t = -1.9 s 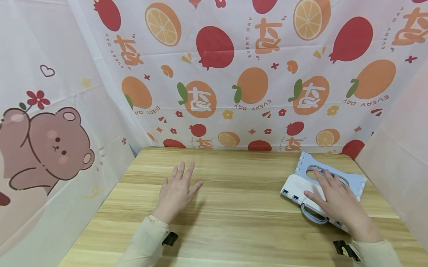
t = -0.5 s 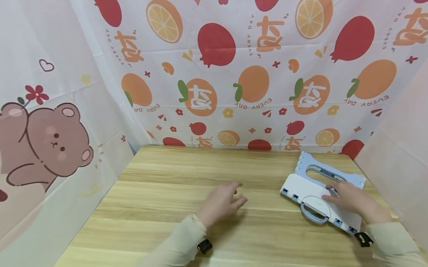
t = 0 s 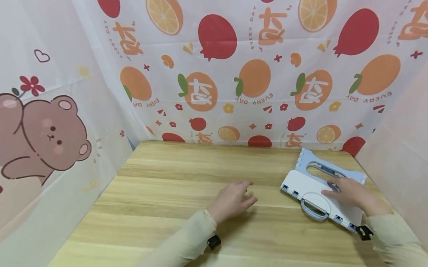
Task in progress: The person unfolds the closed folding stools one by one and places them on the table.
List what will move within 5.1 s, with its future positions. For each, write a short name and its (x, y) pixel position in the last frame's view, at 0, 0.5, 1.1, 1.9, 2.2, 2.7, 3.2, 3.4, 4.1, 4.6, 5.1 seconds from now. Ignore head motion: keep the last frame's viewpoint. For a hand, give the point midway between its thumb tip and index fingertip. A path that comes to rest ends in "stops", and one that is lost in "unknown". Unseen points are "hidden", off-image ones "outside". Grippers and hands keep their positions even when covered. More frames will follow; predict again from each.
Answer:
blue and white folding stool: (323, 188) (322, 188) (317, 189) (302, 190) (296, 189) (285, 190) (273, 192) (266, 192) (248, 193) (240, 192) (232, 192)
left hand: (244, 192) (246, 195) (248, 196) (245, 196) (243, 195) (239, 196) (230, 193) (226, 192) (210, 185) (202, 183) (195, 182)
right hand: (315, 189) (314, 189) (307, 189) (290, 190) (283, 191) (272, 196) (262, 201) (257, 202) (239, 205) (229, 206) (222, 207)

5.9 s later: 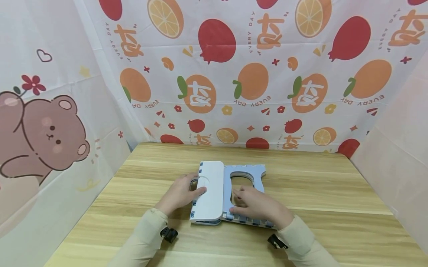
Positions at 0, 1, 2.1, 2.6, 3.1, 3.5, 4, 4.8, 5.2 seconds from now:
blue and white folding stool: (227, 192) (228, 193) (228, 193) (228, 193) (228, 193) (228, 192) (228, 189) (227, 184) (225, 181)
left hand: (190, 183) (185, 180) (180, 189) (180, 189) (181, 187) (180, 184) (180, 179) (179, 164) (177, 159)
right hand: (220, 202) (239, 212) (240, 218) (240, 218) (240, 218) (239, 217) (238, 215) (236, 211) (232, 212)

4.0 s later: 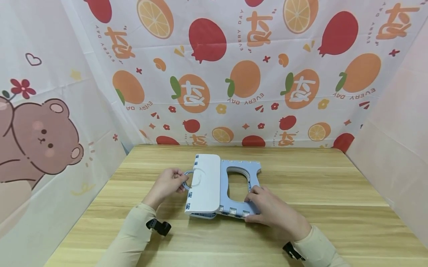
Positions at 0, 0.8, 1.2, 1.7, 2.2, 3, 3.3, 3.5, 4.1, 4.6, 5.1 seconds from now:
blue and white folding stool: (223, 188) (222, 182) (220, 180) (220, 177) (221, 175) (225, 173) (226, 174) (227, 173) (234, 173) stops
left hand: (176, 179) (174, 165) (172, 159) (174, 152) (178, 147) (189, 139) (195, 138) (199, 137) (218, 133) (220, 138) (213, 169)
right hand: (235, 213) (232, 209) (228, 210) (226, 209) (224, 209) stops

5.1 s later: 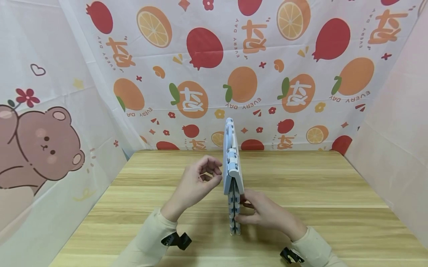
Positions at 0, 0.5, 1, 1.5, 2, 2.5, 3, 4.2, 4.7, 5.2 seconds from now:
left hand: (211, 172) (217, 195) (225, 202) (226, 205) (225, 204) (222, 202) (218, 203) (211, 202) (208, 203) (207, 203)
right hand: (221, 210) (220, 210) (221, 210) (221, 212) (222, 211) (226, 209) (229, 209) (243, 207) stops

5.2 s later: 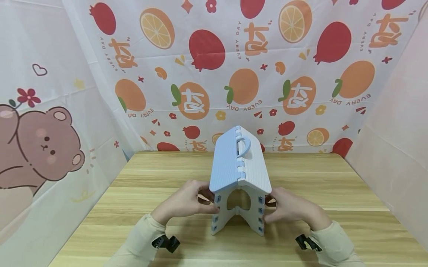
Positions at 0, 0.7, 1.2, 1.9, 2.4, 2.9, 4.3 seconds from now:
left hand: (208, 204) (210, 204) (205, 195) (205, 152) (219, 159) (219, 160) (221, 163)
right hand: (247, 208) (246, 208) (251, 204) (256, 161) (245, 163) unknown

